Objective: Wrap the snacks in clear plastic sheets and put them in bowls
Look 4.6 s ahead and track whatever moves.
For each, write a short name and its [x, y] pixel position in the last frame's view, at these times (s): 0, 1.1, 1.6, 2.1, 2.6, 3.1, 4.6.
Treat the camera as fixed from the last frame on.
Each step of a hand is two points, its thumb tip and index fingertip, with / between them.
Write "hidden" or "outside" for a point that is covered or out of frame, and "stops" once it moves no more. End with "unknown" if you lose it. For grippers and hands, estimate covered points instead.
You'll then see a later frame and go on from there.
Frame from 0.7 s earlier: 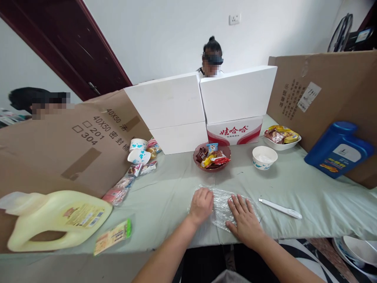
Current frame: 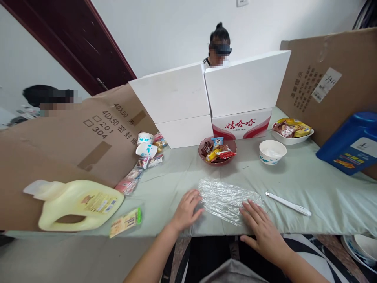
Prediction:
clear plastic sheet: [227, 201] [230, 208] [234, 210] [237, 213] [235, 215] [242, 216] [237, 208]
left hand: [201, 207]/[200, 196] [198, 202]/[199, 202] [204, 199]/[207, 196] [230, 221]/[231, 201] [213, 208]/[212, 197] [239, 238]/[242, 227] [238, 235]/[239, 224]
right hand: [244, 230]/[241, 209] [262, 208]/[260, 207] [263, 207]/[260, 200] [259, 217]/[254, 205] [271, 236]/[255, 225] [267, 233]/[261, 232] [243, 236]/[234, 211]

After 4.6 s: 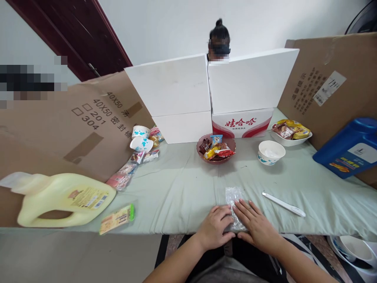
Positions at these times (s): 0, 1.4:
clear plastic sheet: [234, 208] [234, 195]
left hand: [234, 234]/[235, 223] [234, 205]/[238, 202]
right hand: [238, 235]/[231, 211] [237, 195]/[238, 197]

